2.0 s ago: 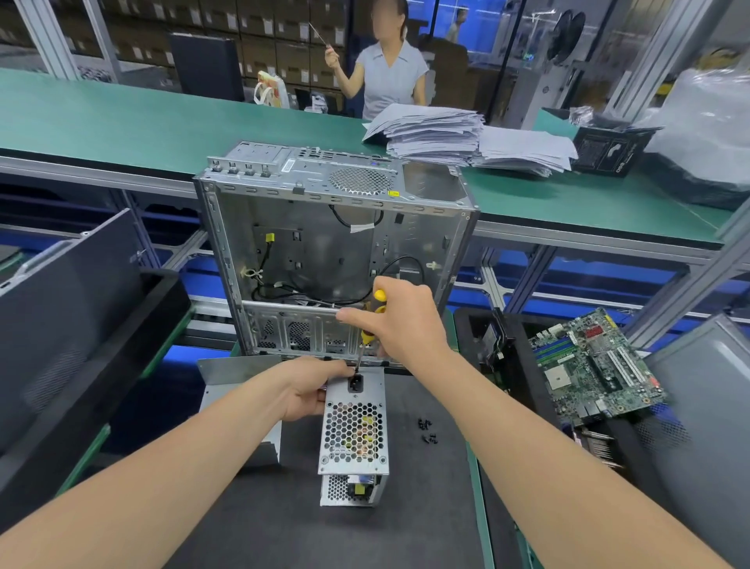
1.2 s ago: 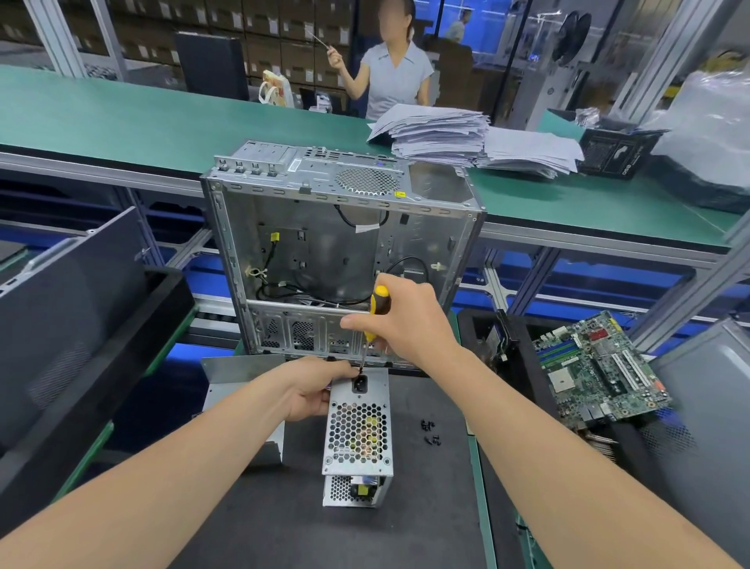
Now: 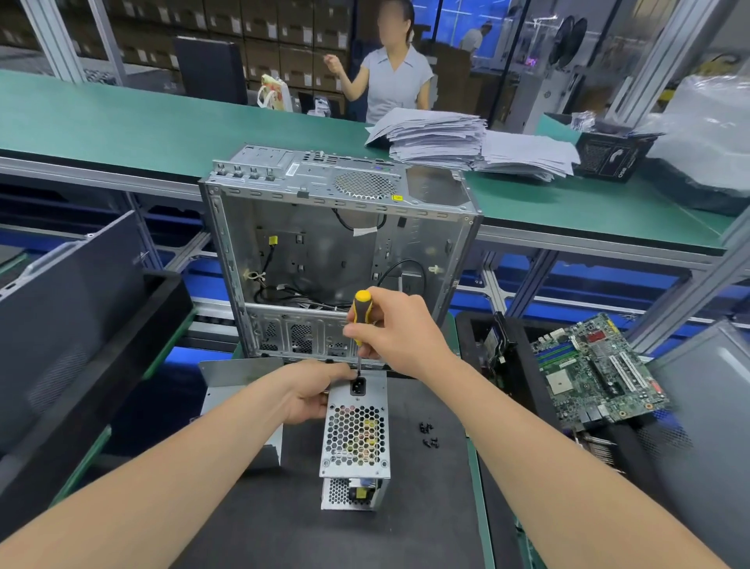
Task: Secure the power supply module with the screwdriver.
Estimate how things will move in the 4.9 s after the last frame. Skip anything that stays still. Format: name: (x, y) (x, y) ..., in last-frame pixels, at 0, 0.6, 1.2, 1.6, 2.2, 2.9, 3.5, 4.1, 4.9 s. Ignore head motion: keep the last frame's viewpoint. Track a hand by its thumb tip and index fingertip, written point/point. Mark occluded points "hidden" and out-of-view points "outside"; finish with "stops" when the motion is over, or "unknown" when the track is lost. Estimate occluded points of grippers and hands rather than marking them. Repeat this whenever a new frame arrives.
yellow and black screwdriver: (361, 321) (411, 421) (397, 469) stops
left hand: (357, 379)/(358, 382) (348, 365)/(347, 376) (355, 359)/(357, 362) (349, 378)/(352, 388) (355, 399)/(360, 404) (356, 403)/(357, 401) (352, 407)/(355, 403) (349, 410)/(347, 402) (349, 410)/(351, 398)
right hand: (347, 326)/(355, 322) (403, 431)/(400, 423) (458, 422)/(449, 417) (428, 424)/(434, 430) (438, 419)/(439, 426) (436, 432)/(442, 431) (382, 377)/(382, 381) (358, 390)/(361, 394) (358, 392)/(356, 393)

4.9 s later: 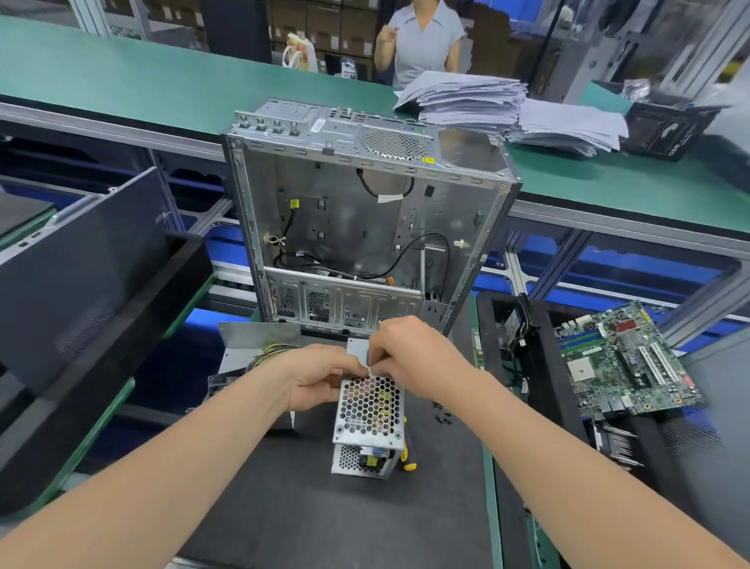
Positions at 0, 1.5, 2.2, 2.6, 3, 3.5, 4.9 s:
yellow and black screwdriver: (407, 451) (425, 337) (415, 322) (412, 326) (410, 324) (387, 332) (380, 335)
right hand: (374, 363)/(372, 364) (430, 335)/(433, 342) (404, 302)/(409, 319) (400, 306)/(404, 320) (397, 308)/(401, 322) (378, 334)/(363, 317) (379, 330)/(363, 328)

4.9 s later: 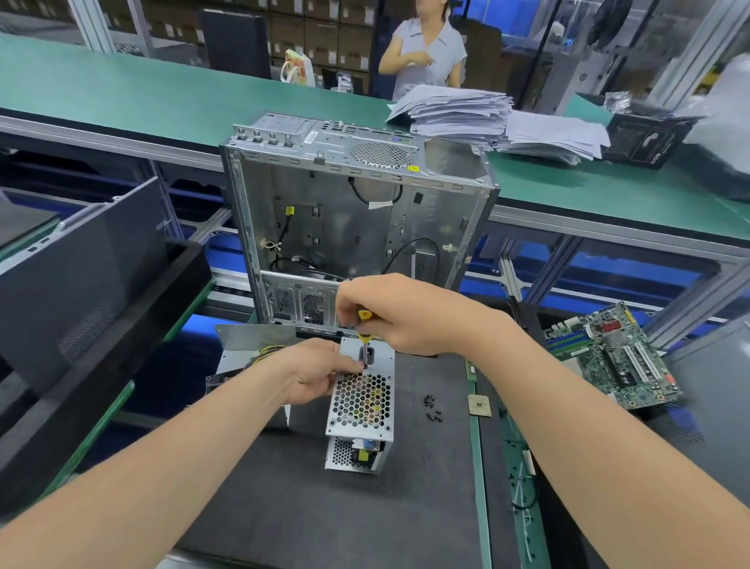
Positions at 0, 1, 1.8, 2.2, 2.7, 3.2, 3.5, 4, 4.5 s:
right hand: (368, 326)/(353, 324) (343, 292)/(393, 306) (356, 314)/(354, 308) (345, 302)/(391, 305) (350, 316)/(368, 306) (360, 325)/(349, 316) (339, 313)/(377, 304) (364, 322)/(361, 316) (358, 323)/(356, 311)

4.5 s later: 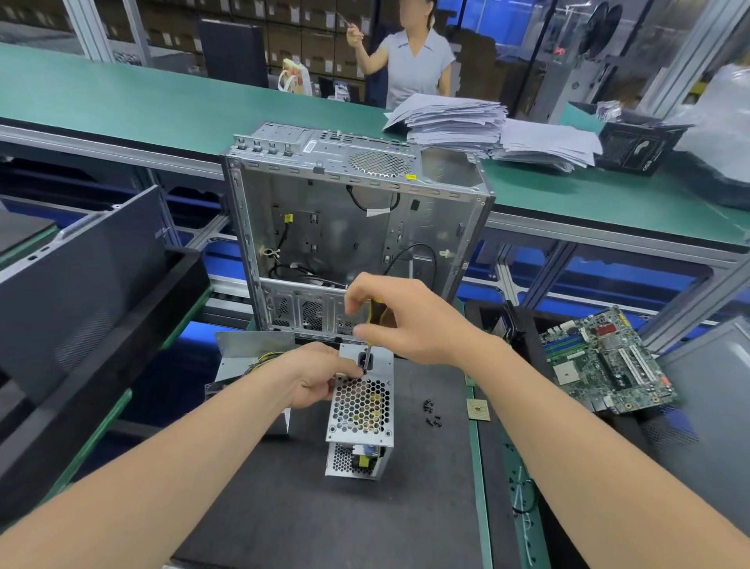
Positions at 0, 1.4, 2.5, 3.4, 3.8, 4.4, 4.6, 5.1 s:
yellow and black screwdriver: (373, 321) (427, 294) (444, 358) (410, 355) (423, 362) (410, 353) (416, 366) (476, 385)
left hand: (361, 377)/(361, 373) (386, 377)/(377, 370) (371, 445)/(390, 437) (342, 360)/(347, 357) (340, 362)/(341, 363) (342, 362)/(343, 362) (356, 359)/(360, 361) (412, 398)/(424, 404)
right hand: (358, 329)/(355, 317) (414, 284)/(409, 269) (429, 345)/(430, 338) (386, 354)/(407, 373) (396, 358)/(415, 372) (379, 348)/(405, 359) (390, 337)/(415, 365) (476, 378)/(478, 387)

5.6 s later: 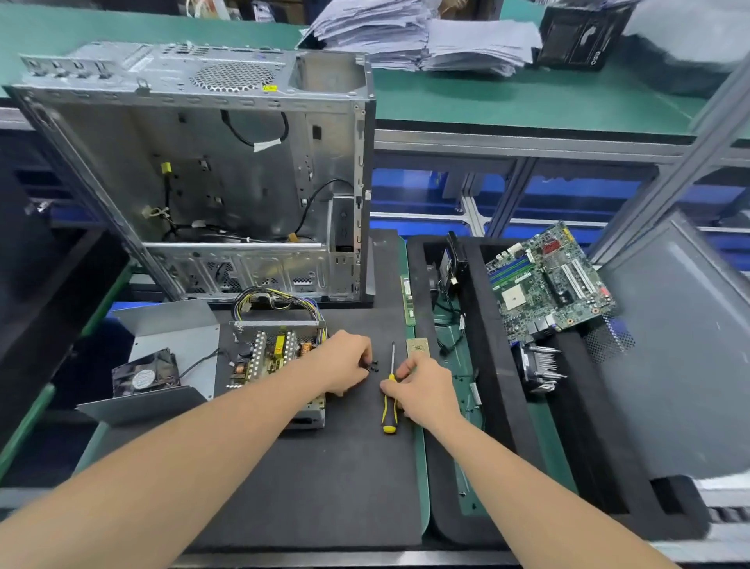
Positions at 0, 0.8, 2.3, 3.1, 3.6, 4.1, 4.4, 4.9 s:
yellow and black screwdriver: (390, 397) (374, 345) (294, 308) (367, 313) (391, 316) (369, 328) (360, 323) (363, 306)
open metal power supply module: (278, 370) (278, 370) (265, 376) (305, 382) stops
left hand: (362, 365)/(365, 360) (359, 306)/(354, 292) (255, 302)/(259, 303) (278, 347)/(268, 353) (308, 294)/(314, 308) (296, 300)/(303, 313) (272, 310)/(271, 323) (272, 311)/(269, 323)
right hand: (383, 385)/(400, 379) (372, 336)/(373, 329) (298, 312)/(285, 308) (372, 313)/(364, 312) (393, 321)/(388, 316) (352, 343)/(364, 323) (351, 340)/(357, 320) (357, 316)/(355, 303)

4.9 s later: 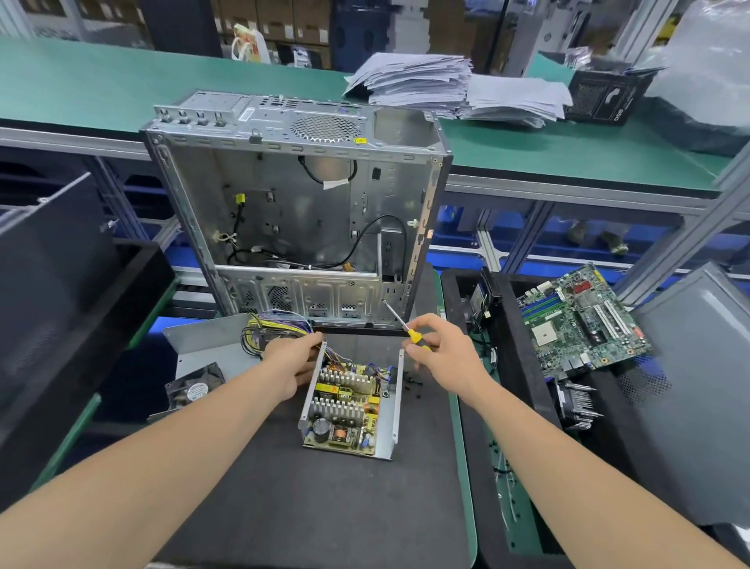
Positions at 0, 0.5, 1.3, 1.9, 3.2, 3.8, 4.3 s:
yellow and black screwdriver: (415, 336) (374, 359) (384, 380) (403, 404) (387, 424) (384, 423) (380, 423)
left hand: (324, 336)/(319, 347) (288, 411)/(308, 402) (335, 444)/(304, 418) (341, 446)/(330, 421) (337, 449)/(329, 431) stops
right hand: (408, 345)/(408, 332) (377, 366)/(367, 357) (388, 380)/(386, 376) (401, 403)/(399, 402) (394, 423)/(375, 427) (390, 423)/(371, 424) (386, 424)/(367, 429)

